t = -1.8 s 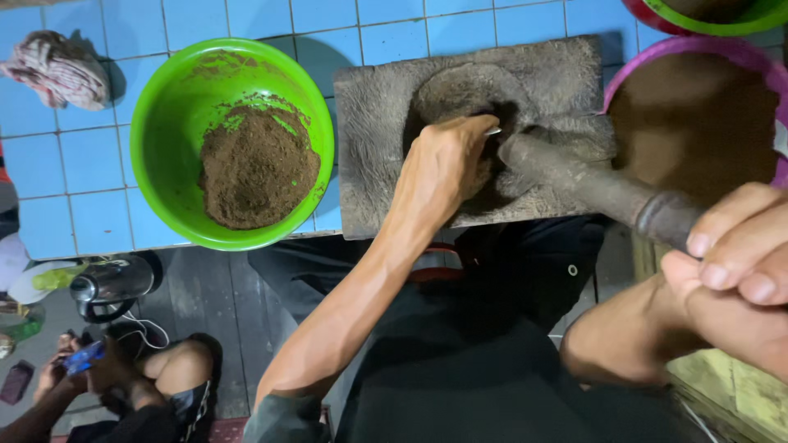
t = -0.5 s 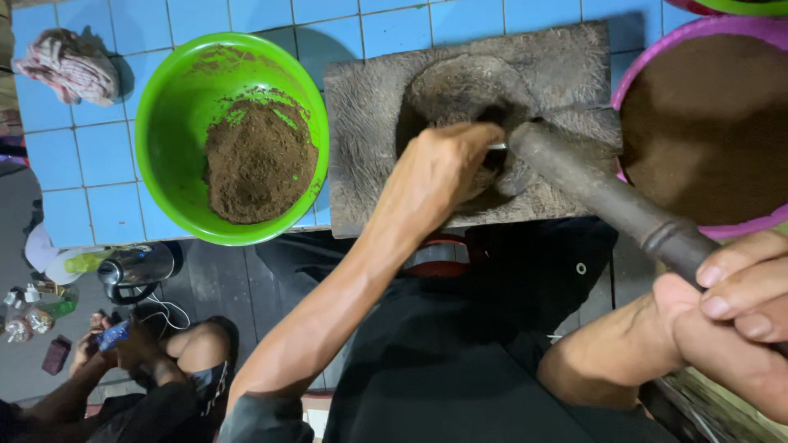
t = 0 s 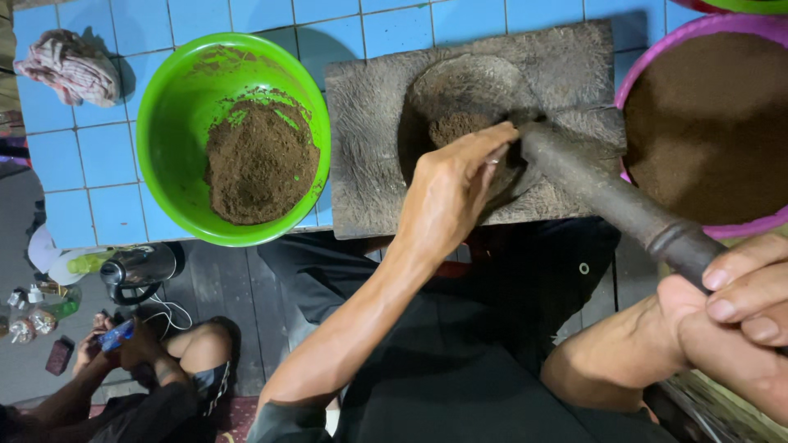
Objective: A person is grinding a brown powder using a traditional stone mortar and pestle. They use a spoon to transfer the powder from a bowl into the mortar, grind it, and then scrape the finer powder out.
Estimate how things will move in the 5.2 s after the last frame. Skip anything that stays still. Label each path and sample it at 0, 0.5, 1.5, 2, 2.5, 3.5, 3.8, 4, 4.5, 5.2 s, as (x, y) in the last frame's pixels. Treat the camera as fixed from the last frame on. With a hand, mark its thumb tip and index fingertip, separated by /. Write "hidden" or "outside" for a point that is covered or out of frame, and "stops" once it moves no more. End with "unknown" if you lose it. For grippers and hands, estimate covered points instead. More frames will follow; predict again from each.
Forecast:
long dark pestle: (634, 215) (631, 209) (611, 189) (481, 133) (467, 116) (441, 146) (479, 127) (460, 136) (465, 132) (592, 194)
small metal spoon: (492, 161) (471, 133) (453, 134) (407, 128) (390, 123) (390, 119) (389, 120) (391, 117) (392, 121) (473, 99)
left hand: (496, 157)/(512, 134) (448, 126)/(474, 122) (435, 136)/(459, 118) (405, 128)/(420, 107) (397, 128)/(411, 107) (397, 125)/(409, 101) (396, 123)/(406, 101) (397, 123)/(408, 104) (394, 122)/(405, 100) (462, 95)/(478, 83)
right hand: (783, 371)/(755, 318) (783, 389)/(748, 314) (671, 226)/(716, 262) (495, 42)/(521, 89) (521, 11)/(519, 61) (427, 80)/(453, 104) (543, 32)/(542, 105) (483, 45)/(505, 76) (476, 47)/(500, 91) (639, 219)/(711, 259)

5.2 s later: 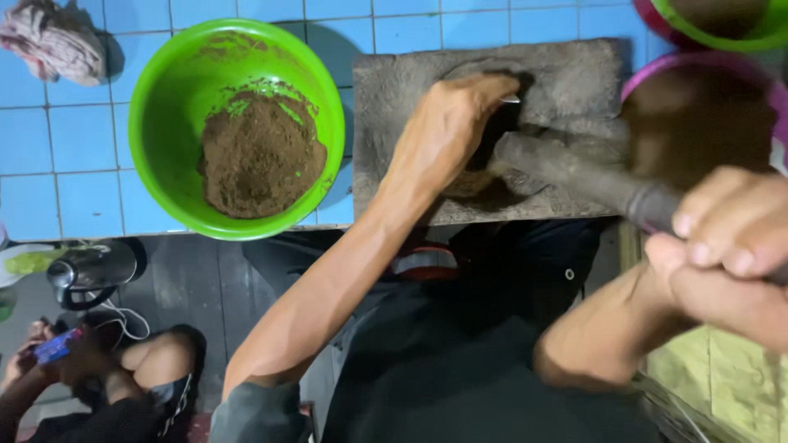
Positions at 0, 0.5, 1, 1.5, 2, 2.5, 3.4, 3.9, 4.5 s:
long dark pestle: (622, 193) (651, 219) (638, 206) (646, 210) (626, 204) (615, 196) (620, 194) (623, 206) (632, 209)
small metal spoon: (508, 101) (503, 122) (470, 146) (497, 136) (488, 151) (513, 163) (500, 93) (510, 138) (478, 117)
left hand: (499, 96)/(512, 86) (502, 118)/(508, 101) (455, 145)/(475, 136) (484, 141)/(505, 126) (483, 156)/(496, 147) (490, 159)/(502, 164) (489, 97)/(497, 95) (490, 137)/(517, 127) (479, 120)/(490, 103)
right hand: (665, 216)/(735, 251) (753, 303)/(751, 310) (776, 327)/(741, 304) (752, 333)/(747, 310) outside/(730, 305) (646, 247)/(698, 300) (652, 243)/(744, 276) (650, 266)/(699, 309) (694, 264)/(759, 312)

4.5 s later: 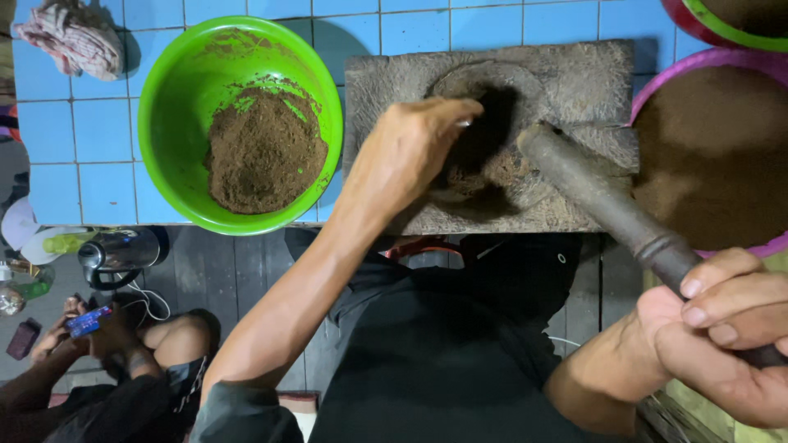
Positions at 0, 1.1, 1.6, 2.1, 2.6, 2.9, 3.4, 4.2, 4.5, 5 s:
long dark pestle: (628, 225) (614, 192) (515, 124) (461, 130) (474, 127) (480, 133) (501, 128) (495, 142) (474, 130) (512, 154)
small metal spoon: (464, 122) (435, 136) (413, 110) (412, 112) (409, 115) (409, 110) (414, 105) (415, 106) (408, 106) (404, 108)
left hand: (465, 125)/(478, 108) (438, 140)/(458, 116) (417, 118)/(432, 102) (409, 116)/(425, 100) (409, 118)/(423, 100) (407, 116)/(422, 100) (411, 112)/(427, 99) (412, 111)/(427, 96) (408, 110)/(421, 94) (405, 123)/(423, 96)
right hand: (692, 289)/(759, 348) (638, 240)/(711, 274) (579, 48)/(578, 94) (484, 30)/(505, 79) (489, 13)/(522, 61) (513, 31)/(538, 73) (524, 38)/(542, 87) (524, 86)/(531, 119) (517, 53)/(520, 90) (637, 139)/(583, 190)

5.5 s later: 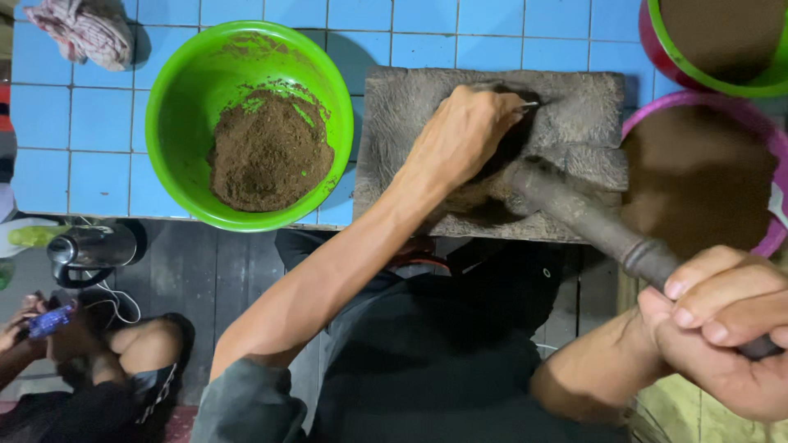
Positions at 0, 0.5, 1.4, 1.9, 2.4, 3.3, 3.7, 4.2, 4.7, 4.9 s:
long dark pestle: (616, 240) (609, 238) (616, 247) (624, 246) (624, 243) (624, 227) (570, 150) (502, 136) (524, 137) (559, 112)
small metal spoon: (527, 105) (491, 168) (473, 159) (491, 175) (472, 118) (476, 148) (440, 121) (430, 121) (432, 117) (436, 112)
left hand: (511, 113)/(499, 141) (486, 169)/(476, 184) (457, 164)/(453, 173) (491, 166)/(506, 154) (470, 124)/(461, 137) (469, 148)/(484, 142) (441, 123)/(450, 112) (438, 120)/(451, 105) stops
right hand: (635, 289)/(734, 327) (639, 299)/(709, 330) (744, 382)/(711, 352) (748, 334)/(719, 352) (750, 396)/(703, 351) (663, 292)/(719, 316) (638, 116)/(641, 143) (546, 56)/(544, 90) (552, 52)/(567, 88) (636, 25)/(635, 43)

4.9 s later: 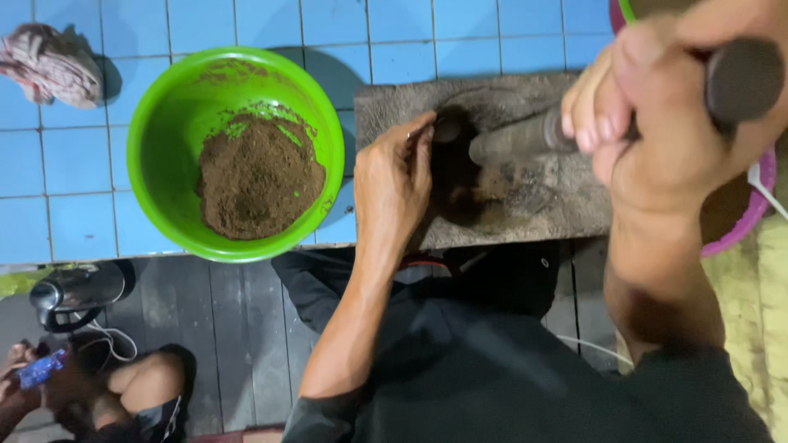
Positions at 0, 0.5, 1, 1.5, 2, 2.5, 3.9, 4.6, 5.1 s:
long dark pestle: (554, 130) (541, 142) (522, 167) (524, 152) (524, 141) (536, 153) (615, 221) (595, 230) (595, 229)
small metal spoon: (425, 129) (424, 129) (427, 130) (427, 132) (431, 128) (429, 123) (515, 116) (471, 180) (469, 204)
left hand: (425, 135)/(434, 117) (422, 136)/(432, 116) (425, 136)/(435, 118) (428, 137)/(438, 119) (423, 134)/(435, 117) (429, 133)/(439, 115) (497, 119)/(505, 119) (458, 178)/(456, 183) (463, 206)/(483, 190)
right hand: (621, 43)/(623, 61) (596, 66)/(590, 103) (552, 103)/(568, 130) (550, 77)/(568, 108) (538, 64)/(554, 105) (574, 95)/(574, 165) (631, 257)/(738, 277) (761, 306)/(717, 301) (759, 300)/(717, 297)

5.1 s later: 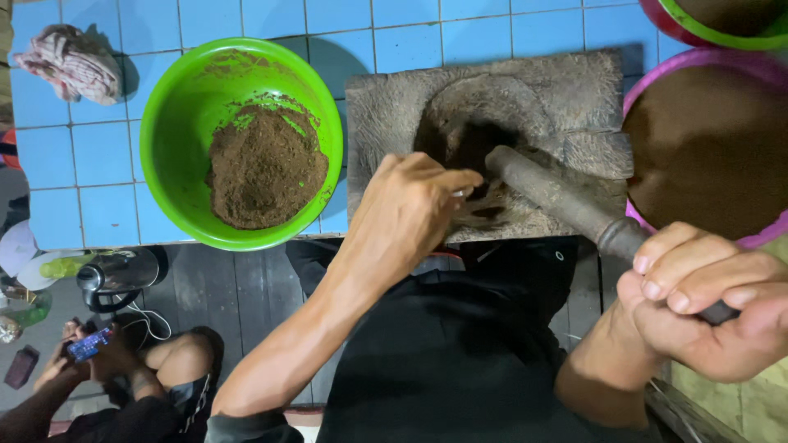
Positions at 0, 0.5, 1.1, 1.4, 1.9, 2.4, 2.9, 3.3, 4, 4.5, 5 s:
long dark pestle: (593, 221) (588, 223) (591, 221) (594, 219) (600, 210) (543, 161) (532, 159) (544, 157) (609, 235) (640, 239) (523, 153)
small metal spoon: (461, 193) (450, 160) (445, 144) (428, 166) (436, 138) (431, 132) (436, 141) (434, 139) (483, 122) (496, 165) (414, 127)
left hand: (454, 196)/(476, 179) (437, 162)/(445, 163) (442, 131)/(454, 107) (432, 172)/(443, 143) (440, 136)/(451, 113) (430, 133)/(451, 113) (437, 133)/(459, 111) (438, 132)/(457, 108) (458, 137)/(472, 154) (470, 198)/(488, 179) (419, 130)/(434, 111)
right hand: (775, 305)/(726, 299) (772, 300)/(712, 293) (769, 295)/(710, 294) (777, 297)/(733, 290) (732, 245)/(734, 256) (569, 103)/(586, 142) (536, 100)/(554, 141) (530, 96)/(555, 140) (719, 221)/(712, 244) (778, 253)/(778, 271) (559, 89)/(571, 120)

